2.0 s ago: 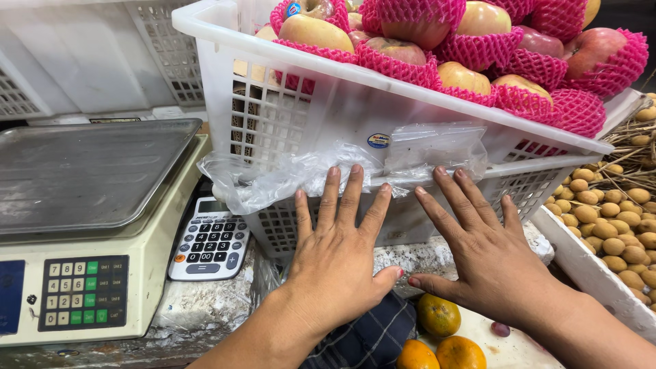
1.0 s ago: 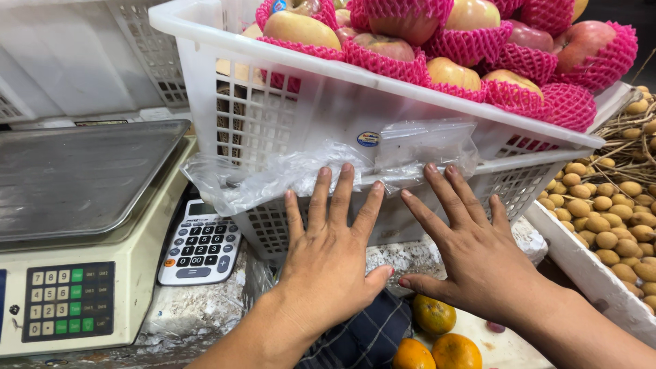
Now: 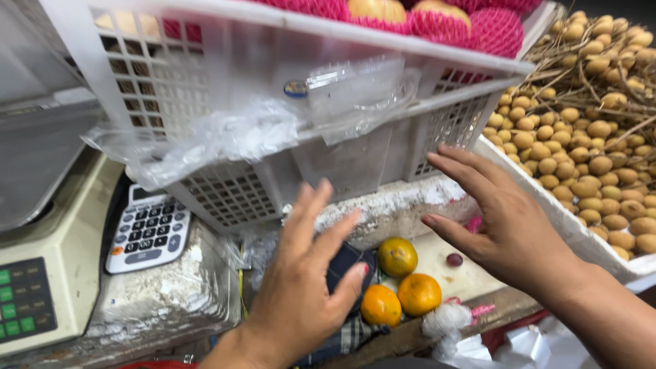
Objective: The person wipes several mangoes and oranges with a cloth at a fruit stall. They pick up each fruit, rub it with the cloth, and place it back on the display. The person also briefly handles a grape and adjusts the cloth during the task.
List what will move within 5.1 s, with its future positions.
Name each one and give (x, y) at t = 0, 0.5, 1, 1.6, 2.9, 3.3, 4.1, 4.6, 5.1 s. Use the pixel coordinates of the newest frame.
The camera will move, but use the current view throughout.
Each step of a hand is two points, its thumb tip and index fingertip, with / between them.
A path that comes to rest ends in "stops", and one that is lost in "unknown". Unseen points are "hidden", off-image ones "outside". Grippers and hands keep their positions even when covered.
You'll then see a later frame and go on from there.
dark blue plaid cloth: (343, 292) (343, 292) (343, 292) (343, 292) (343, 292) (342, 304) outside hidden outside
bright orange citrus: (380, 305) (380, 305) (381, 314) (382, 316) (429, 270) (443, 256) outside outside outside
yellow-orange citrus: (419, 294) (419, 294) (403, 303) (404, 303) (450, 336) (462, 334) outside outside outside
greenish mottled citrus: (398, 256) (398, 256) (388, 262) (393, 262) (390, 305) (402, 299) hidden hidden outside
left hand: (360, 272)/(355, 212) (385, 316)/(384, 279) (384, 328)/(386, 289) (384, 333)/(387, 284) (429, 324)/(404, 235) (344, 337)/(332, 275) outside outside outside
right hand: (429, 226)/(433, 158) (416, 338)/(395, 265) (398, 337)/(377, 270) (402, 336)/(381, 267) (461, 245)/(406, 274) (483, 236)/(413, 261) outside outside outside

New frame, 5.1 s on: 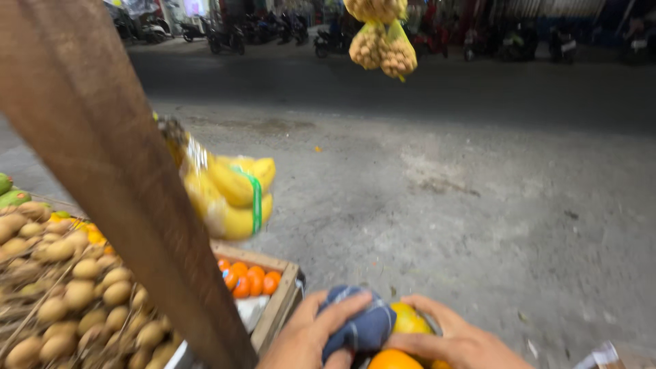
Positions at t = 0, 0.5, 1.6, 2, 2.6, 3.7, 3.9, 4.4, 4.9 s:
dark blue plaid cloth: (357, 323) (332, 263) (290, 198) (262, 207) (216, 158) (98, 116) (79, 117) (18, 123) outside
bright orange citrus: (395, 361) (369, 266) (312, 194) (278, 193) (227, 157) (116, 119) (96, 126) (29, 128) outside
yellow-orange citrus: (441, 365) hidden (323, 187) (283, 188) (230, 158) (130, 122) (110, 127) (39, 131) outside
greenish mottled citrus: (408, 320) (366, 255) (295, 187) (253, 198) (205, 164) (102, 118) (82, 124) (10, 135) outside
left hand: (346, 354)/(359, 299) (327, 280)/(330, 260) (299, 214)/(284, 199) (272, 218)/(253, 210) (224, 164)/(209, 160) (101, 122)/(92, 115) (79, 119)/(72, 116) (16, 121)/(2, 123) outside
right hand: (412, 352)/(402, 318) (387, 274)/(367, 266) (321, 196)/(301, 197) (290, 200)/(262, 204) (240, 165)/(216, 171) (131, 128)/(106, 123) (113, 133)/(85, 131) (48, 136)/(17, 141) outside

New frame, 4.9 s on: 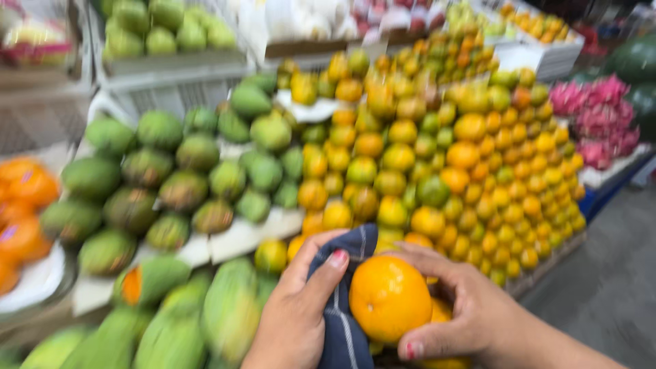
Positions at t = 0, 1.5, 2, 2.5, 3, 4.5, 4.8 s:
dark blue plaid cloth: (346, 297) (361, 148) (377, 158) (385, 174) (375, 218) (394, 217) (413, 203)
bright orange citrus: (390, 297) (355, 78) (356, 81) (363, 81) (394, 72) stops
yellow-orange citrus: (441, 323) (387, 83) (374, 77) (398, 76) (429, 74) stops
yellow-green citrus: hidden hidden hidden hidden (391, 184) (377, 166) (392, 146)
left hand: (342, 251)/(353, 233) (340, 85)/(339, 74) (361, 118)/(363, 111) (369, 134)/(371, 130) (364, 163)/(353, 154) (367, 163)/(371, 173) (398, 153)/(388, 150)
right hand: (406, 352)/(374, 266) (354, 91)/(345, 80) (362, 91)/(353, 68) (367, 88)/(354, 70) (396, 197)/(378, 179) (389, 173)/(365, 162) (405, 145)/(378, 144)

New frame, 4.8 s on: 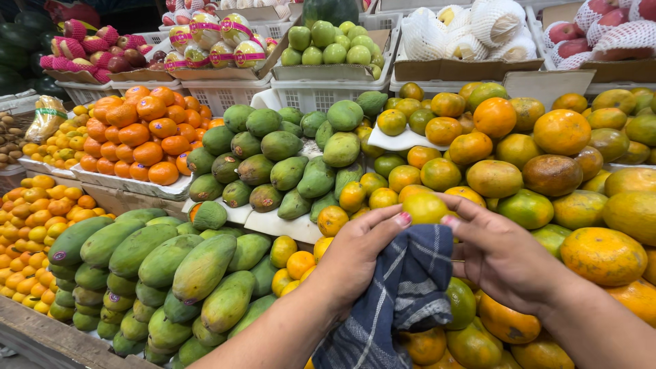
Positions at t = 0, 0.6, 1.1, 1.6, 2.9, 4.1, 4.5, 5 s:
dark blue plaid cloth: (398, 292) (416, 286) (529, 263) (524, 313) hidden (269, 281) (272, 222) (119, 178)
yellow-green citrus: (424, 210) (500, 183) outside outside hidden hidden hidden hidden
left hand: (401, 219)/(418, 213) (402, 218)/(423, 214) (453, 189)/(485, 213) (550, 336)/(582, 324) (596, 283)/(609, 286) (292, 231)/(310, 229) (319, 287)/(315, 232) (218, 209)/(227, 173)
right hand: (449, 219)/(425, 202) (543, 191)/(502, 179) outside outside (640, 149)/(628, 126) (339, 325)/(346, 251) (339, 287)/(327, 262) (276, 207)/(285, 182)

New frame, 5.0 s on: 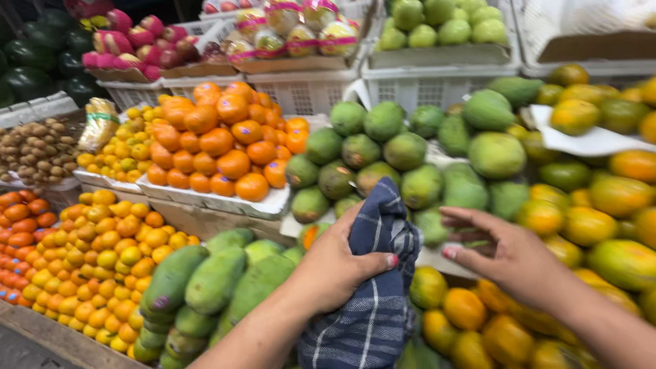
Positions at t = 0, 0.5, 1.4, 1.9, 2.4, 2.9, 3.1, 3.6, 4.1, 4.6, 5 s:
dark blue plaid cloth: (374, 277) (296, 262) (318, 238) stops
smooth green mango: (488, 111) (488, 111) (488, 111) (488, 111) (488, 111) (481, 108) (475, 101) (456, 148) (461, 157) (464, 160) (468, 160)
dark green mango: (455, 135) (455, 135) (455, 135) (455, 135) (455, 135) (455, 135) (455, 135) (456, 130) (457, 125) (469, 131) (467, 127)
small olive-green mango: (405, 151) (405, 151) (413, 157) (413, 152) (422, 164) (421, 154) (422, 155) (413, 153) (405, 152) stops
left hand: (392, 265)/(384, 207) (357, 266)/(344, 235) (394, 164)/(426, 146) (392, 171)/(428, 142) (409, 191)/(433, 151) (408, 185)/(438, 152) (410, 184)/(434, 149) (431, 180)/(446, 121) (467, 210)/(483, 150) (472, 191)/(472, 140) (483, 188)/(469, 144)
right hand: (449, 251)/(442, 212) (437, 222)/(408, 185) (432, 223)/(405, 184) (427, 222)/(410, 184) (424, 230)/(409, 186) (453, 129)/(469, 75) (455, 122)/(468, 70) (440, 180)/(456, 127) (434, 136)/(438, 112) (436, 138)/(442, 120) (459, 97)/(474, 54)

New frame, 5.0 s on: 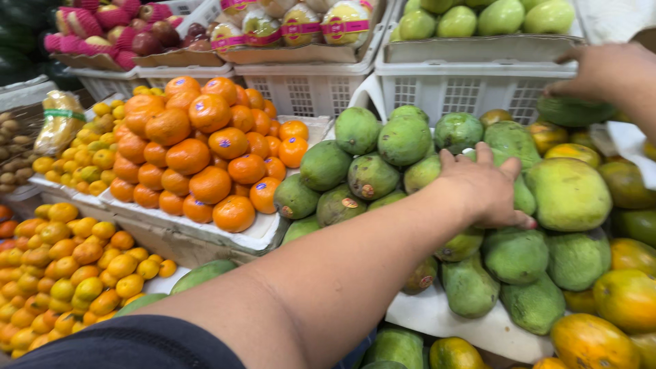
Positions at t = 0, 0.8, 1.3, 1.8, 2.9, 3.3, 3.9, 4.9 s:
dark blue plaid cloth: (359, 355) (359, 355) (281, 331) (213, 264) outside outside outside outside
smooth green mango: (512, 187) (500, 177) stops
elongated green mango: (574, 108) (530, 146) (519, 135) (536, 146) stops
left hand: (530, 224)/(511, 161) (506, 239)/(504, 186) outside/(370, 314) (180, 242)/(183, 215) (88, 366)/(148, 345) outside outside outside
right hand: (505, 103)/(527, 44) (487, 105)/(513, 89) (480, 128)/(527, 86) (520, 320)/(509, 289) outside outside outside outside

